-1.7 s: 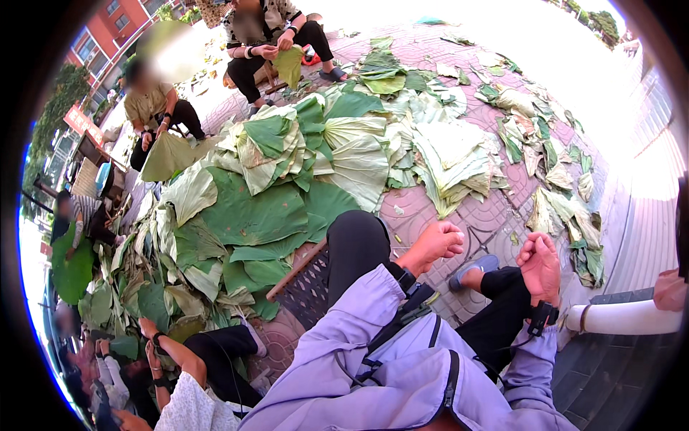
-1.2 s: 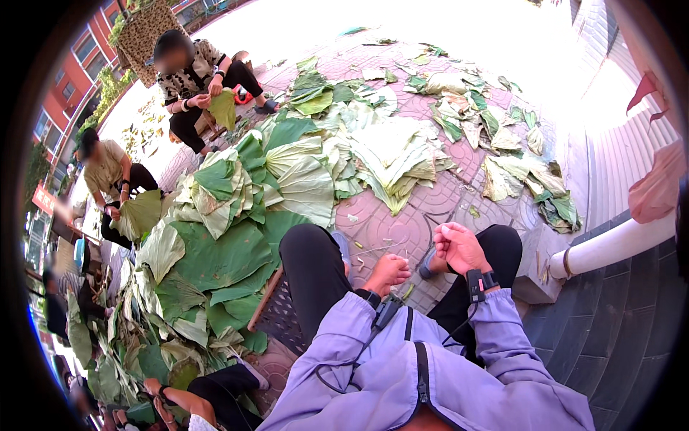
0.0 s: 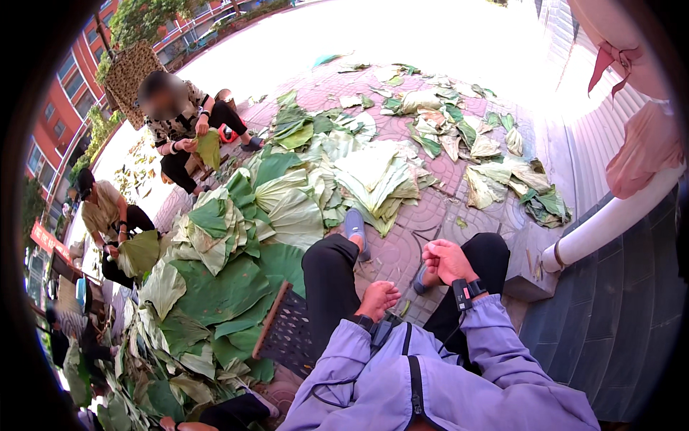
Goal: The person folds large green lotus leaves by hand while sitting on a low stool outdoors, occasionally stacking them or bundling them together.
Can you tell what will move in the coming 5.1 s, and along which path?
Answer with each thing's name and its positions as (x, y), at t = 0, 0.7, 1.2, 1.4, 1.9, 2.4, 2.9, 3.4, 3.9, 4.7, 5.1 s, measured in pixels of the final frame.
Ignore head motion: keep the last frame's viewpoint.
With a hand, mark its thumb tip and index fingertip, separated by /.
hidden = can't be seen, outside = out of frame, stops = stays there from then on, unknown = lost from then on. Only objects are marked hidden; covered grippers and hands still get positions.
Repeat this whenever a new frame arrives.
left hand: (392, 282)/(392, 284) (381, 279)/(383, 280) (348, 252)/(358, 250) (305, 239)/(316, 235) (276, 277)/(277, 282) (288, 291)/(289, 300) (293, 292)/(289, 297) (298, 295)/(290, 298) (303, 296)/(292, 297) stops
right hand: (430, 244)/(428, 247) (427, 249)/(425, 252) (425, 249)/(424, 251) (424, 247)/(422, 250) (428, 235)/(423, 237) (432, 233)/(425, 235) (439, 218)/(430, 220) (416, 166)/(407, 168) (392, 188)/(391, 191) (387, 195)/(386, 198) (388, 197)/(387, 199)

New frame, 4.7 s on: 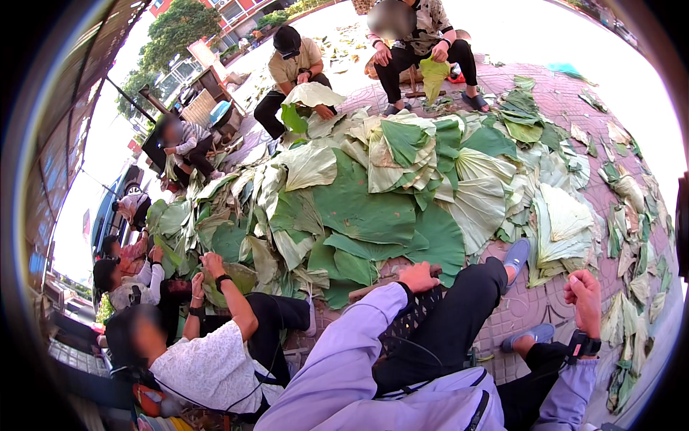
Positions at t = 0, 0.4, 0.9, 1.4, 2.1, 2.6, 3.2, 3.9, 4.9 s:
left hand: (438, 282)/(424, 270) (437, 283)/(423, 270) (431, 282)/(420, 272) (426, 279)/(419, 272) (422, 277)/(418, 271) (424, 278)/(420, 272) (428, 280)/(422, 273) (420, 273)/(414, 268) (441, 270)/(439, 268)
right hand: (574, 278)/(570, 279) (574, 281)/(571, 281) (578, 286)/(575, 287) (579, 289)/(576, 289) (576, 294)/(575, 283) (569, 306)/(575, 286) (568, 304)/(574, 289) (604, 357)/(624, 323) (654, 336)/(661, 294)

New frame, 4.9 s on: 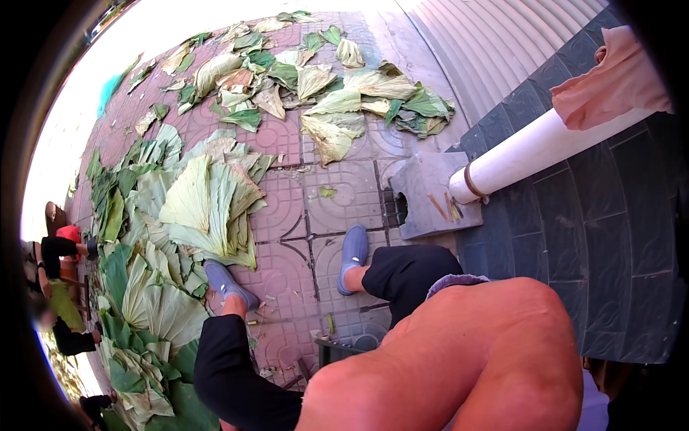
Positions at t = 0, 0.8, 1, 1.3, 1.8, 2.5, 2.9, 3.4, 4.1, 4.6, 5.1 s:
left hand: (233, 382)/(232, 380) (235, 399)/(235, 396) (236, 407)/(236, 404) (235, 409)/(235, 405) (232, 404)/(230, 401) outside/(133, 412) (129, 410)/(150, 383) (116, 409)/(137, 368) unknown
right hand: (234, 379)/(151, 280) (269, 290)/(209, 228) (297, 264)/(235, 217) (272, 251)/(242, 240) (275, 240)/(259, 239) (318, 205)/(302, 205) (311, 195)/(299, 196) (298, 199)/(287, 201) (283, 216)/(277, 217) (283, 220)/(278, 220) (289, 216)/(283, 215)

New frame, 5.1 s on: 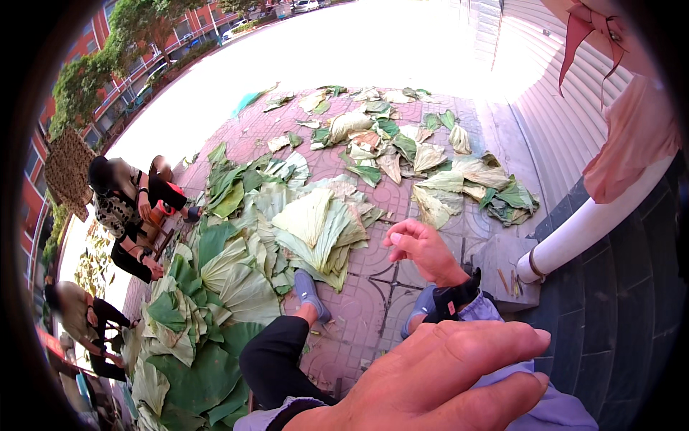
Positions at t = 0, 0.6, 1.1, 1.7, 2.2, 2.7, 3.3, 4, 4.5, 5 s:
left hand: (499, 426)/(521, 379) (261, 267)/(321, 266) (268, 276)/(306, 275) (324, 281)/(344, 285) (371, 294)/(373, 285) (355, 287)/(357, 282) (167, 300)/(169, 302) (212, 308)/(210, 307) (227, 299)/(219, 296) (233, 309)/(228, 310)
right hand: (394, 237)/(390, 237) (393, 235)/(388, 234) (390, 237)/(385, 235) (370, 244)/(363, 246) (325, 311)/(324, 293) (346, 270)/(346, 267) (349, 262)/(351, 259) (355, 282)/(354, 273) (350, 291)/(348, 279) (353, 295)/(351, 282)

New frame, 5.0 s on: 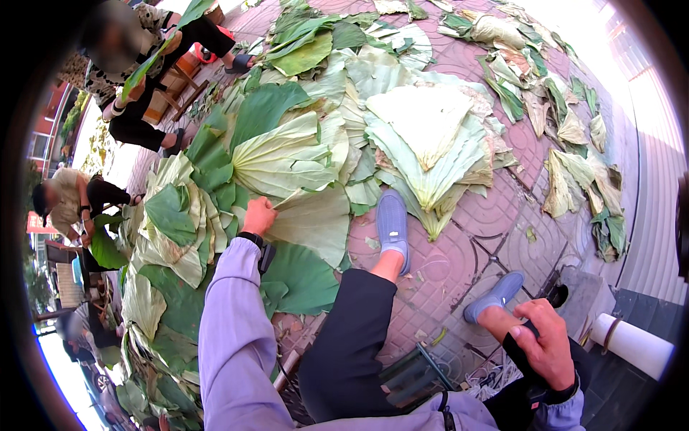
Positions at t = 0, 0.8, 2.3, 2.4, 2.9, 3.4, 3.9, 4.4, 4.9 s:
pale folded lotus leaf: (309, 221) (261, 196) (448, 311) (454, 317) (482, 316) (440, 357) (443, 378) (445, 376) (441, 393)
left hand: (275, 212)/(268, 211) (195, 200)/(196, 200) (443, 340)/(444, 337) (428, 338)/(430, 337) (424, 349)/(430, 340) (423, 335)/(425, 325) (425, 396)/(433, 366) (423, 405)/(429, 368) (427, 403)/(423, 375)
right hand: (517, 332)/(522, 312) (523, 335)/(527, 319) (473, 351)/(475, 340) (474, 351)/(476, 340) (488, 358)/(491, 347) (466, 378)/(468, 373) (456, 383)/(459, 370) (453, 378)/(456, 371) (456, 375)/(460, 372)

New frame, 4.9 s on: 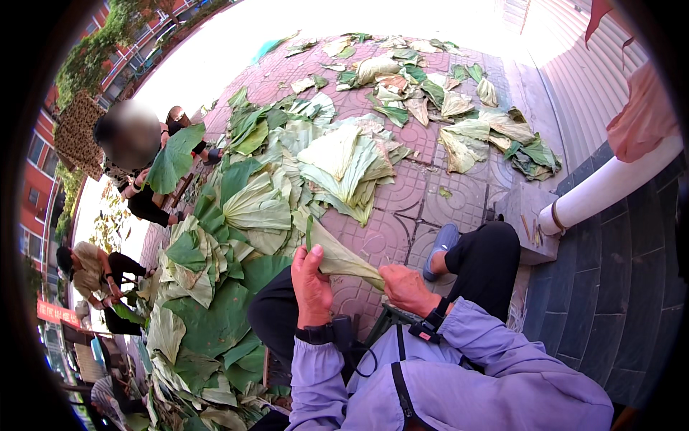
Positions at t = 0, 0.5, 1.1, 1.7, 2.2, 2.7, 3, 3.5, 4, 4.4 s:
pale folded lotus leaf: (336, 253) (326, 256) (320, 311) (335, 318) (330, 322) (323, 259) (324, 259) (317, 295) (339, 314) (343, 319)
left hand: (318, 248)/(316, 239) (310, 261)/(301, 238) (303, 385)/(278, 326) (307, 381)/(286, 321) (299, 377)/(279, 315) (281, 281)/(281, 235) (284, 280)/(286, 233) (294, 367)/(278, 304) (298, 362)/(288, 297) (298, 368)/(287, 302)
right hand: (386, 282)/(387, 277) (397, 267)/(393, 255) (452, 253)/(470, 222) (459, 271)/(490, 232) (452, 261)/(477, 231) (431, 237)/(422, 220) (426, 238)/(422, 219) (445, 244)/(446, 222) (460, 270)/(488, 234) (455, 273)/(487, 235)

